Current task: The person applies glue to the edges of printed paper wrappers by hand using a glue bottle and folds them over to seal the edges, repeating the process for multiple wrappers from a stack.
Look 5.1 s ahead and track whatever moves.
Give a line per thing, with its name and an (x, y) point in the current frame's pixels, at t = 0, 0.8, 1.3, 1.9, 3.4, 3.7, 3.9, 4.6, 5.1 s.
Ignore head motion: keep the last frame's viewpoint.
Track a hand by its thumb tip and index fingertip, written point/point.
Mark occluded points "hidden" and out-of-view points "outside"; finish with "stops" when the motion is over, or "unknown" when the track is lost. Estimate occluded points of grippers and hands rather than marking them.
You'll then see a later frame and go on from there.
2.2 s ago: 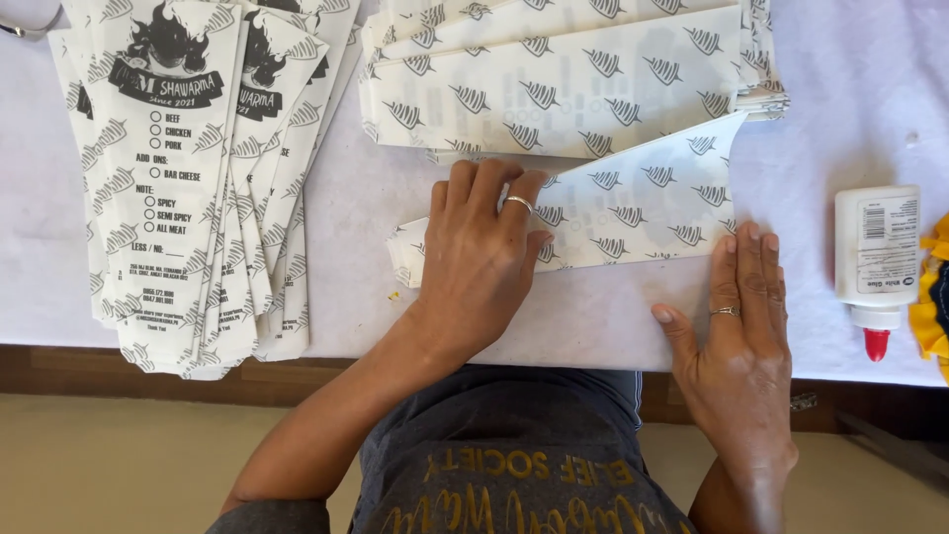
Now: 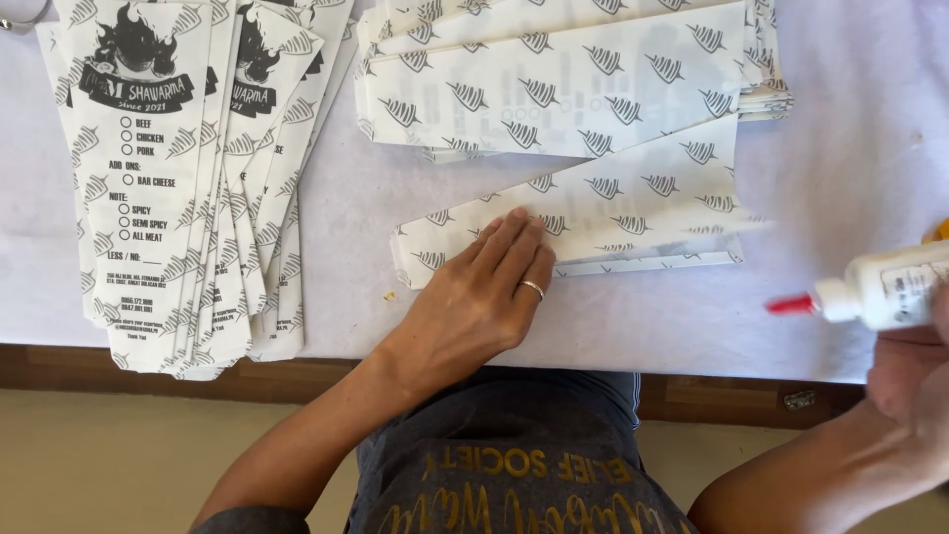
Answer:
white glue bottle with red tip: hidden (846, 273) (858, 271) (539, 273) (891, 249) stops
left hand: (531, 261)/(544, 246) (534, 222)/(517, 228) (535, 212)/(513, 231) (530, 186)/(523, 205) (540, 273)/(540, 264) (550, 272)/(543, 268) (546, 271)/(541, 270) (545, 277)/(542, 273) (541, 273)/(527, 287)

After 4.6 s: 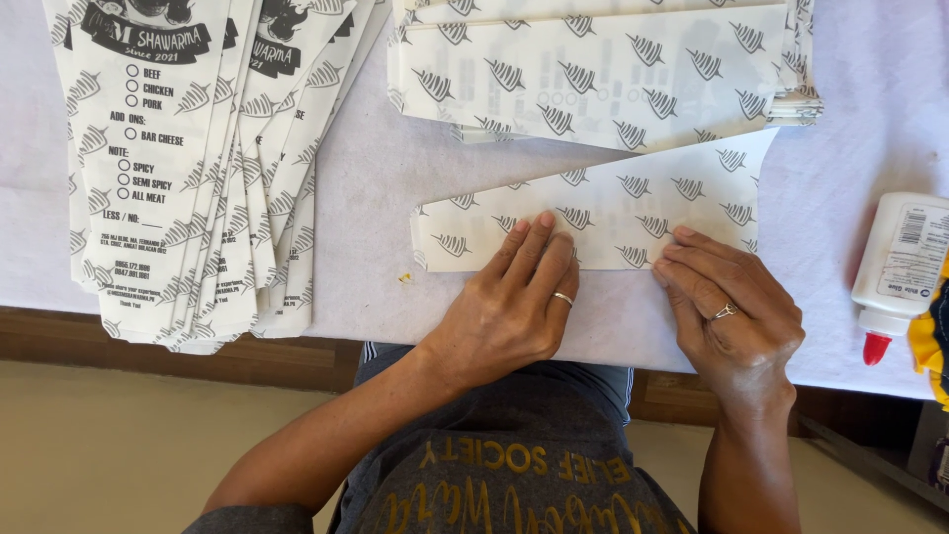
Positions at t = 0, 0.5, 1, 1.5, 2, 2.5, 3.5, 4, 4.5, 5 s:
printed paper shawarma wrapper: (605, 217) (602, 214) (599, 213) (605, 211) (606, 212) (607, 225) (605, 223) (585, 209) (150, 126) (165, 144)
printed paper shawarma wrapper: (596, 79) (596, 79) (596, 79) (596, 79) (596, 79) (596, 79) (596, 79) (596, 79) (611, 102) (627, 218)
left hand: (570, 275)/(565, 271) (566, 271)/(548, 284) (552, 304)/(559, 267) (508, 315)/(496, 274) (547, 268)/(558, 246) (574, 247)/(575, 184) (460, 238)/(465, 180) (505, 222)/(486, 211) (152, 155)/(156, 117) (591, 268)/(580, 245)
right hand: (663, 260)/(660, 265) (705, 260)/(706, 264) (678, 277)/(678, 251) (641, 320)/(667, 251) (588, 314)/(631, 244) (629, 299)/(665, 214) (677, 226)/(771, 147) (766, 212)/(794, 168) (624, 234)/(635, 174) (717, 319)/(719, 280)

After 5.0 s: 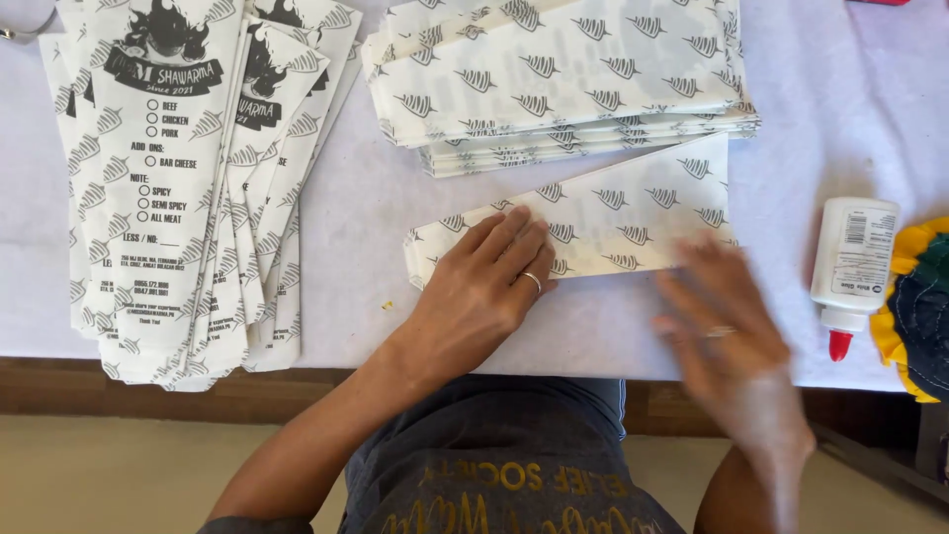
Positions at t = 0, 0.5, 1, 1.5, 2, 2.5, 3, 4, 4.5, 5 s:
white glue bottle with red tip: (853, 264) (851, 256) (701, 289) (865, 292) (761, 282) (521, 282) (848, 275) stops
left hand: (558, 271)/(546, 250) (533, 248)/(532, 251) (530, 230)/(517, 239) (533, 226)/(520, 239) (532, 215)/(526, 230) (530, 193)/(520, 214) (507, 286)/(546, 250) (558, 253)/(527, 185) (564, 251)/(531, 189) (561, 244)/(545, 183)
right hand: (682, 313)/(679, 275) (823, 273)/(855, 260) (683, 304)/(734, 279) (898, 303)/(948, 267) (740, 290)/(786, 276) (510, 298)/(545, 265) (880, 268)/(891, 271) (551, 309)/(576, 214) (675, 217)/(733, 151) (678, 221)/(731, 158)

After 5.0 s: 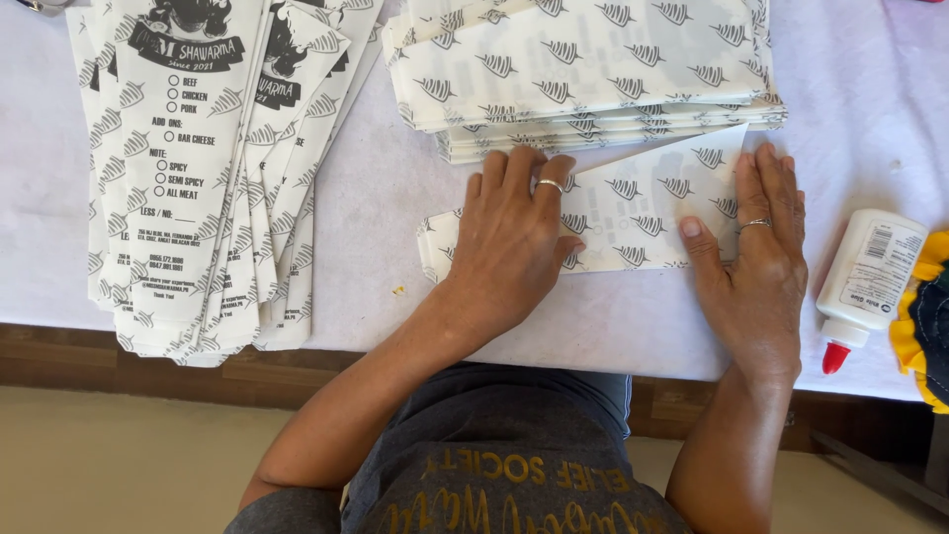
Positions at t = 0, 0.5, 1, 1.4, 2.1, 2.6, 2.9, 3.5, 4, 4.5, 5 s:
white glue bottle with red tip: (869, 277) (869, 277) (869, 277) (869, 277) (869, 269) (875, 278) (874, 310) (862, 315) (727, 294) (875, 293) (703, 283)
printed paper shawarma wrapper: (601, 217) (606, 216) (605, 212) (339, 101) (159, 148) stops
left hand: (574, 239)/(561, 177) (580, 235)/(567, 185) (542, 209)/(573, 187) (226, 155)/(259, 128) (573, 283)/(568, 245) (591, 279)/(586, 233) (572, 253)/(590, 234) (584, 250)/(600, 244) (600, 222)/(578, 231) (600, 214)/(592, 210) (605, 194)/(584, 208)
right hand: (694, 219)/(751, 156) (686, 227)/(750, 160) (690, 228)/(750, 161) (689, 236)/(724, 169) (865, 256)/(897, 253) (867, 268)/(896, 249) (923, 312)/outside (906, 326)/outside (711, 299)/(788, 288) (909, 309)/outside (689, 292)/(760, 279)

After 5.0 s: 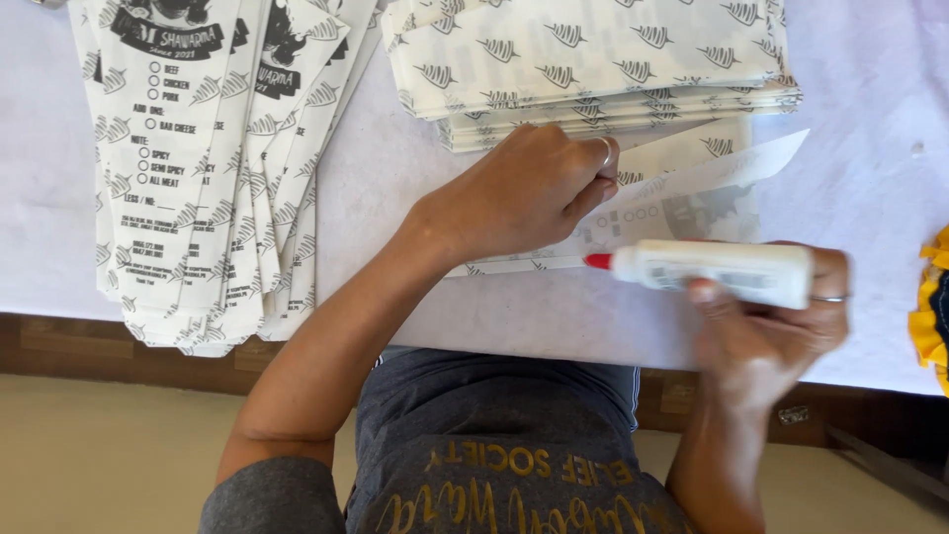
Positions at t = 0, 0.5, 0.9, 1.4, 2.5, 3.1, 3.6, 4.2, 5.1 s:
white glue bottle with red tip: (712, 271) (545, 263) (876, 256) (888, 265) (888, 265) (888, 265) (870, 268) (862, 250) (913, 254)
printed paper shawarma wrapper: (615, 208) (604, 201) (596, 204) (622, 209) (588, 218) (216, 110) (214, 98) stops
printed paper shawarma wrapper: (590, 49) (590, 49) (590, 49) (590, 49) (592, 43) (572, 185) (589, 174) (582, 179) (581, 177)
left hand: (610, 181)/(589, 195) (606, 183)/(590, 187) (574, 294)/(607, 259) (551, 304)/(589, 270) (506, 241)/(500, 202) (230, 171)/(203, 120) (548, 223)/(568, 202) (552, 213)/(582, 191) (542, 208)/(555, 214)
right hand: (698, 282)/(772, 268) (545, 286)/(594, 245) (893, 240)/(915, 228) (611, 329)/(671, 240) (642, 99)/(636, 45) (644, 226)/(628, 196) (828, 272)/(885, 261) (845, 258)/(897, 233) (905, 262)/outside

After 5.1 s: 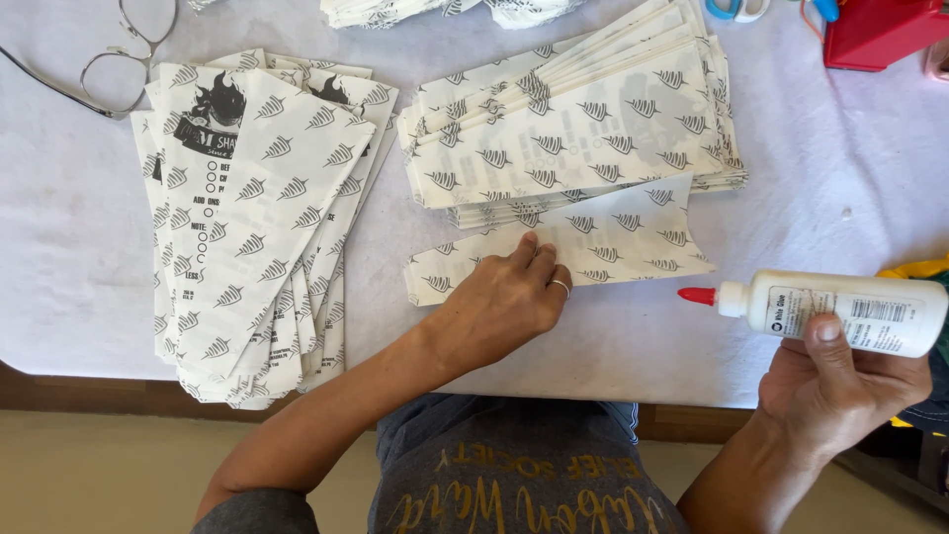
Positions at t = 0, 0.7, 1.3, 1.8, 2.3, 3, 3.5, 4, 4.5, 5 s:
white glue bottle with red tip: (833, 310) (789, 301) (786, 299) (831, 306) (693, 298) (836, 303) (659, 294) (505, 297) (823, 274) (805, 286)
left hand: (532, 268)/(543, 274) (547, 278)/(519, 286) (535, 300)/(529, 275) (532, 271)/(546, 269) (536, 251)/(556, 242) (552, 232)/(530, 242) (545, 221)/(540, 229) (540, 212)/(545, 219) (545, 279)/(548, 285) (557, 293)/(557, 283)
right hand: (824, 319)/(881, 277) (783, 308)/(814, 283) (780, 308)/(809, 284) (822, 311)/(855, 285) (685, 313)/(725, 294) (825, 306)/(880, 290) (651, 305)/(687, 289) (491, 310)/(519, 277) (826, 263)/(876, 248) (610, 291)/(608, 287)

